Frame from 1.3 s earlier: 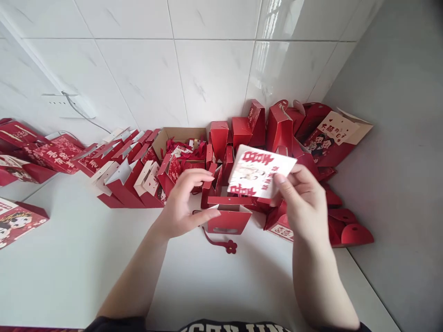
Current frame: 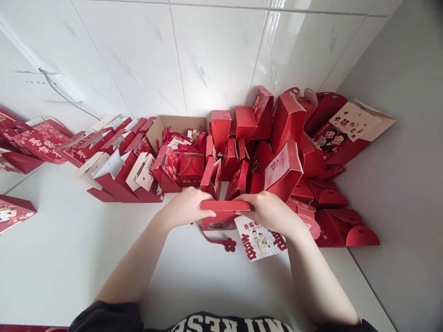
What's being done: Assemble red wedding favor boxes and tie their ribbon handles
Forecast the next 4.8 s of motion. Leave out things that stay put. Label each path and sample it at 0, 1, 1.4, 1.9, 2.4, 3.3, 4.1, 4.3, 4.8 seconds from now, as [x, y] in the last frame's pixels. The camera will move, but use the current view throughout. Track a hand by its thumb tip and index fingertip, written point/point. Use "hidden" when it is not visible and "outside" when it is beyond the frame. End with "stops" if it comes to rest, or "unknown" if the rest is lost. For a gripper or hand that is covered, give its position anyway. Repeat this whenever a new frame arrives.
red favor box with window: [223, 214] [219, 212] [218, 215] [220, 214] [220, 216] [215, 224] stops
white wedding couple card: [261, 238] [253, 231] [253, 234] [271, 245] [245, 189] [219, 219] [216, 217] stops
right hand: [244, 210]/[236, 208] [241, 208]/[241, 215] [243, 210]/[242, 218] [243, 212]/[242, 207] [259, 164]/[257, 168] [216, 202]/[221, 207] [230, 203]/[225, 204] [229, 203]/[221, 203] [226, 203]/[220, 205]

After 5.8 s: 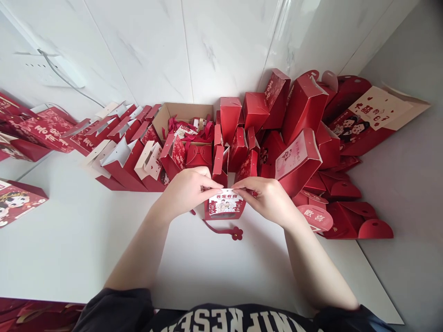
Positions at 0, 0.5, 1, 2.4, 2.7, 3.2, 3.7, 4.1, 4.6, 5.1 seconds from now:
red favor box with window: [224, 209] [222, 210] [223, 210] [225, 210] [224, 210] [224, 211] [221, 215] [222, 219] [228, 223] [229, 221]
white wedding couple card: [225, 202] [222, 203] [223, 204] [227, 206] [225, 204] [223, 204] [221, 208] [222, 211] [224, 213] [228, 212]
left hand: [221, 190]/[225, 190] [217, 192]/[220, 197] [218, 193]/[222, 196] [220, 194]/[222, 197] [220, 194]/[222, 198] [217, 195]/[218, 198] [219, 196]/[218, 195] [219, 197]/[218, 195] [223, 196]/[222, 192] [221, 201]/[221, 198]
right hand: [239, 190]/[232, 192] [236, 193]/[230, 194] [237, 193]/[230, 194] [242, 194]/[234, 195] [241, 195]/[232, 194] [240, 192]/[235, 196] [239, 198]/[234, 202] [237, 199]/[219, 210] [239, 201]/[225, 215] [231, 196]/[225, 201]

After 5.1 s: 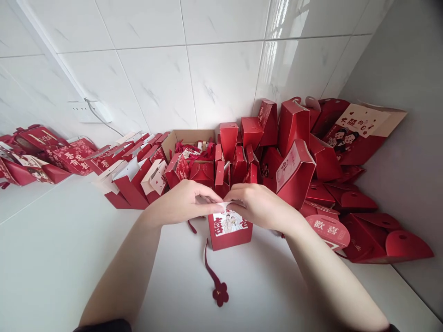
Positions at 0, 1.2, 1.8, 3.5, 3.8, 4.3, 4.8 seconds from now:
red favor box with window: [230, 231] [228, 228] [227, 229] [222, 236] [225, 234] [226, 233] [227, 231]
white wedding couple card: [229, 220] [227, 221] [227, 222] [222, 229] [224, 227] stops
red floral box with gold lettering: [222, 178] [242, 152] [273, 151] [284, 156] stops
red handled box with gold emblem: [202, 172] [202, 172] [202, 172] [202, 161] [267, 168] [387, 181] [398, 176]
left hand: [221, 207]/[222, 206] [219, 207]/[215, 215] [217, 209]/[213, 216] [213, 216]/[207, 225] [215, 213]/[208, 221] unknown
right hand: [233, 205]/[227, 210] [274, 151]/[269, 153] [301, 146]/[296, 146] [225, 150]/[223, 155] unknown

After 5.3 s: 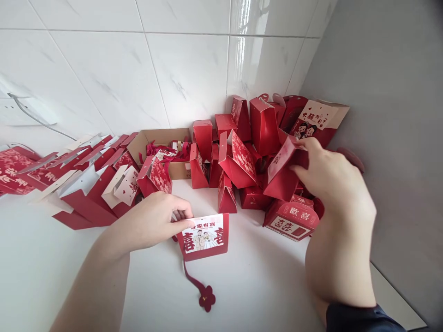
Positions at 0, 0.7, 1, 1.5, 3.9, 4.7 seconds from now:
red favor box with window: [204, 241] [204, 239] [205, 240] [204, 240] [208, 230] [205, 210]
white wedding couple card: [203, 233] [203, 233] [203, 233] [203, 233] [207, 217] [204, 199]
red floral box with gold lettering: [237, 160] [237, 160] [237, 160] [257, 157] [270, 167] [270, 167]
red box with pink front: [285, 170] [312, 173] stops
red floral box with gold lettering: [226, 194] [226, 194] [226, 194] [226, 194] [309, 121] [307, 125]
left hand: [192, 222]/[188, 230] [193, 222]/[187, 231] [192, 221]/[188, 230] [192, 222]/[187, 231] [196, 203]/[194, 210] [196, 188]/[199, 190]
right hand: [299, 165]/[297, 145] [368, 158]/[353, 122] [237, 164]/[223, 146] [284, 148]/[275, 137] [327, 93]/[359, 85] [216, 188]/[208, 183]

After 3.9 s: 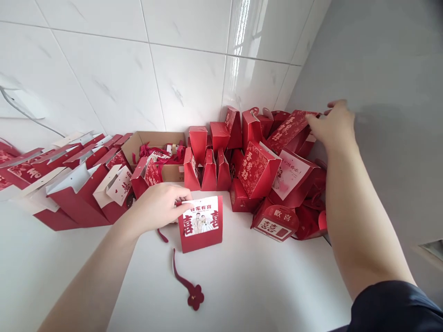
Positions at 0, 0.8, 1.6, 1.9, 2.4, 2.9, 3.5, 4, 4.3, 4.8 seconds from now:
red favor box with window: [201, 229] [198, 210] [201, 211] [197, 213] [202, 212] [203, 210] stops
white wedding couple card: [201, 217] [198, 200] [201, 203] [203, 200] stops
red strap with flower end: [184, 281] [184, 281] [184, 281] [184, 281] [183, 275] [187, 248] [189, 246] [190, 254] [189, 251] [188, 244]
left hand: [191, 203]/[188, 210] [191, 189]/[193, 192] [199, 191]/[203, 194] [200, 191]/[202, 195] [196, 193]/[199, 197] [195, 193]/[199, 197] [196, 193]/[197, 198] [196, 193]/[198, 198] [196, 193]/[198, 198] [197, 194]/[204, 191]
right hand: [306, 112]/[331, 108] [210, 190]/[202, 185] [210, 190]/[205, 193] [202, 215]/[190, 214] [204, 280]/[199, 282] [208, 242]/[202, 242] [205, 244]/[205, 246] [211, 244]/[207, 247] [212, 242]/[209, 245] [213, 239]/[209, 244]

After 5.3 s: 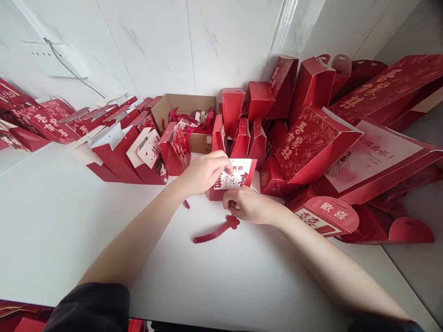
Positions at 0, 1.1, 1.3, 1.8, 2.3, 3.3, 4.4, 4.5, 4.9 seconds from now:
left hand: [220, 166]/[230, 176] [233, 176]/[234, 179] [233, 176]/[234, 178] [234, 176]/[234, 177] [233, 177]/[233, 180] [232, 178]/[233, 182] [229, 172]/[242, 164] stops
right hand: [235, 208]/[228, 213] [241, 181]/[241, 181] [242, 179]/[240, 180] [245, 182]/[241, 183] [241, 182]/[239, 183] [243, 186]/[239, 187] [244, 212]/[240, 220] [243, 215]/[240, 227] [241, 219]/[238, 227]

